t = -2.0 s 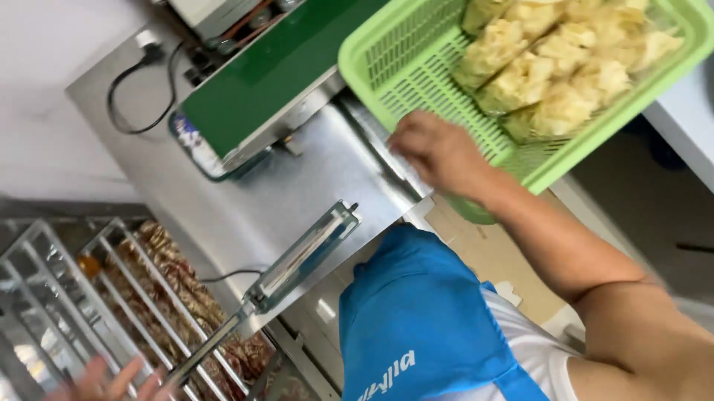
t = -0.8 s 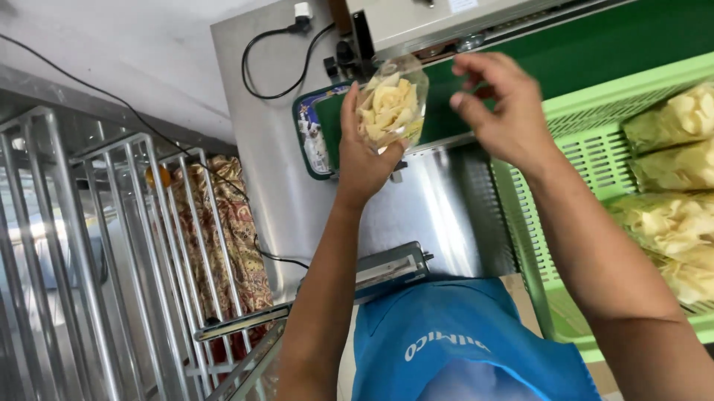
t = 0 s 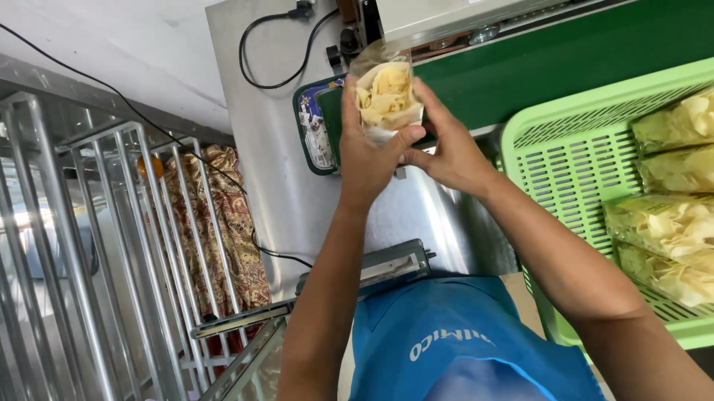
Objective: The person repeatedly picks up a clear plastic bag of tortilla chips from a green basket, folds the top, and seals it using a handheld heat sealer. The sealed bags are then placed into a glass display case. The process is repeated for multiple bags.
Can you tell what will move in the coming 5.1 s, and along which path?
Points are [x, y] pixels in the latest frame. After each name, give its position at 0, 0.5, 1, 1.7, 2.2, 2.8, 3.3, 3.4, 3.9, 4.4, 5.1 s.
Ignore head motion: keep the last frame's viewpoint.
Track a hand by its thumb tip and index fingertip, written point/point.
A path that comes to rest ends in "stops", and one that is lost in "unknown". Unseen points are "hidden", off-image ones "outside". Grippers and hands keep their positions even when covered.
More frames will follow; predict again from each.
clear bag of chips with yellow-green label: [386, 97] [397, 96] [397, 96] [401, 92] [398, 98] [415, 122] [416, 126] [419, 126] [428, 140] stops
left hand: [420, 129]/[348, 76] [398, 130]/[369, 97] [399, 110]/[380, 104] [390, 97]/[383, 94] [398, 107]/[389, 99] [414, 134]/[408, 130] [396, 113]/[384, 101] [403, 112]/[389, 99] [412, 107]/[385, 105] [414, 111]/[404, 102] [415, 116]/[411, 111]
right hand: [396, 153]/[415, 74] [421, 128]/[426, 85] [417, 103]/[419, 94] [420, 80]/[420, 77] [414, 105]/[414, 100] [425, 126]/[430, 119] [423, 124]/[425, 114] [424, 119]/[428, 110] [429, 107]/[434, 100] [428, 113]/[438, 73] [440, 108]/[436, 104]

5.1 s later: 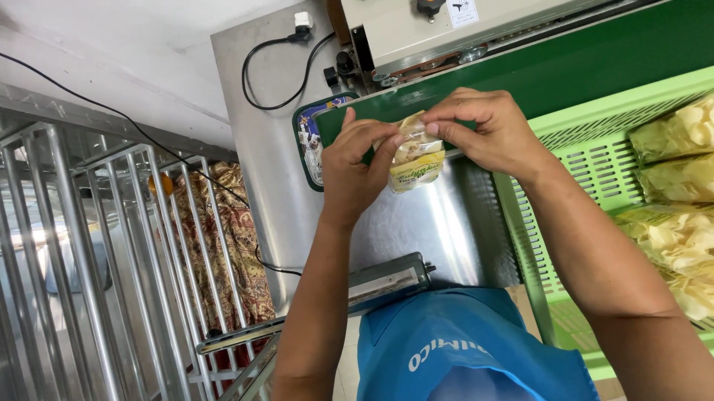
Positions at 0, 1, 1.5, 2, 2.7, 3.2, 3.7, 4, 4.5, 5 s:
clear bag of chips with yellow-green label: [415, 155] [424, 168] [415, 243] [364, 242] [361, 258] [368, 248] [374, 253] [367, 260] [371, 260] [371, 266]
left hand: [402, 136]/[398, 132] [405, 158]/[401, 155] [399, 228]/[391, 216] [365, 267]/[364, 268] [370, 299]/[373, 298] [369, 291]/[370, 292] [374, 299]/[376, 299] [365, 309]/[371, 305] [371, 314]/[375, 307] [379, 325]/[379, 310]
right hand: [426, 127]/[421, 124] [438, 145]/[438, 144] [426, 218]/[418, 217] [386, 255]/[390, 260] [396, 285]/[393, 288] [397, 284]/[393, 285] [402, 293]/[399, 291] [396, 297]/[394, 296] [394, 304]/[395, 299] [390, 310]/[392, 305]

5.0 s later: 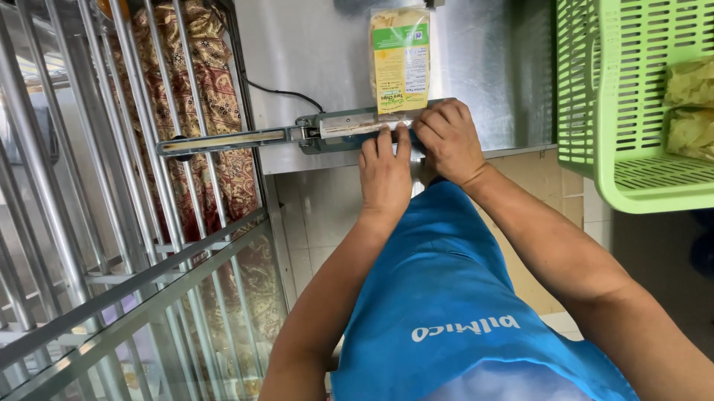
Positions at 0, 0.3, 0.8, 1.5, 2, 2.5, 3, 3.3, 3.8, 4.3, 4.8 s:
blue-grey heat sealer with hinged arm: [308, 133] [308, 133] [308, 133] [308, 133] [246, 140] [337, 137] [365, 124] stops
left hand: [396, 149]/[401, 126] [398, 157]/[402, 127] [402, 161]/[408, 125] [393, 163]/[404, 127] [403, 166]/[397, 144] [394, 169]/[403, 128] [413, 166]/[410, 134] [411, 162]/[408, 132] [403, 158]/[407, 131] [407, 159]/[408, 132] [410, 159]/[409, 132]
right hand: [415, 127]/[416, 127] [416, 130]/[414, 127] [427, 127]/[420, 123] [381, 51]/[379, 10] [267, 154]/[240, 127] [429, 134]/[389, 106] [404, 112]/[420, 110] [403, 109]/[423, 107] [411, 105]/[427, 107] [411, 102]/[427, 107] [414, 99]/[430, 107]

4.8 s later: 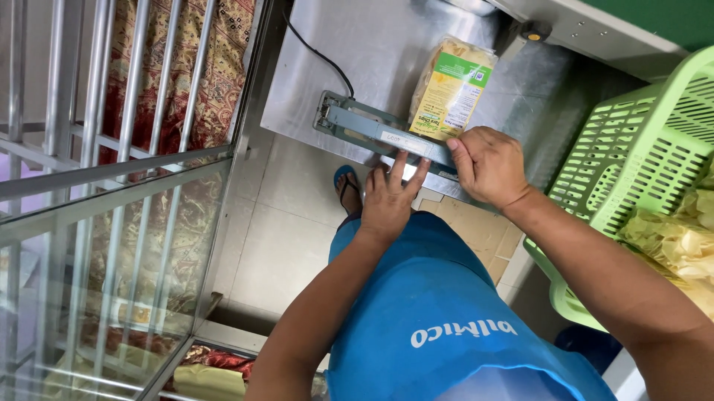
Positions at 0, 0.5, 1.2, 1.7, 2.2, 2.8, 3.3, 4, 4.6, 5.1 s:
clear bag of chips with yellow-green label: [452, 90] [453, 90] [435, 116] [452, 92] [448, 94] [450, 90] [447, 86] [496, 25] hidden hidden
blue-grey heat sealer with hinged arm: [396, 135] [398, 136] [359, 151] [298, 101] [330, 114] stops
left hand: [413, 185]/[427, 162] [411, 188]/[427, 162] [394, 190]/[427, 158] [406, 186]/[411, 173] [402, 172]/[415, 154] [447, 108]/[411, 71] [478, 85]/[424, 50] [486, 74]/outside unknown
right hand: [453, 141]/[461, 153] [454, 140]/[461, 152] [398, 127]/[343, 53] [284, 122]/[270, 91] [434, 163]/[438, 158] [442, 162]/[437, 153] [451, 154]/[445, 147] [516, 148]/[512, 147] [464, 143]/[473, 131] [440, 206]/[441, 197]

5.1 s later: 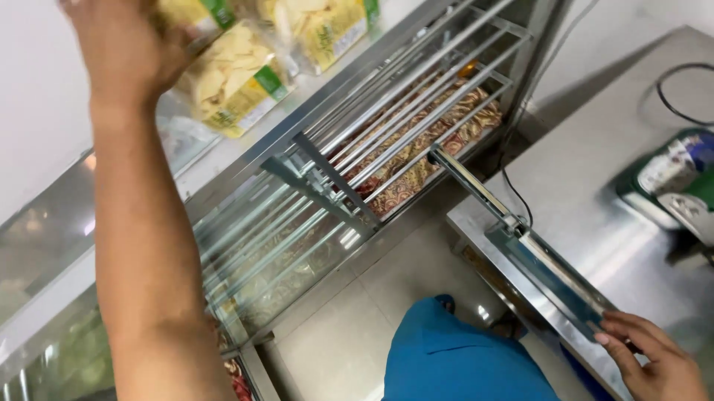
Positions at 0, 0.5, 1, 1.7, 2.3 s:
clear bag of chips with yellow-green label: [195, 17] outside hidden hidden hidden
right hand: [600, 335]/[599, 331] [682, 387]/[678, 387] outside outside outside

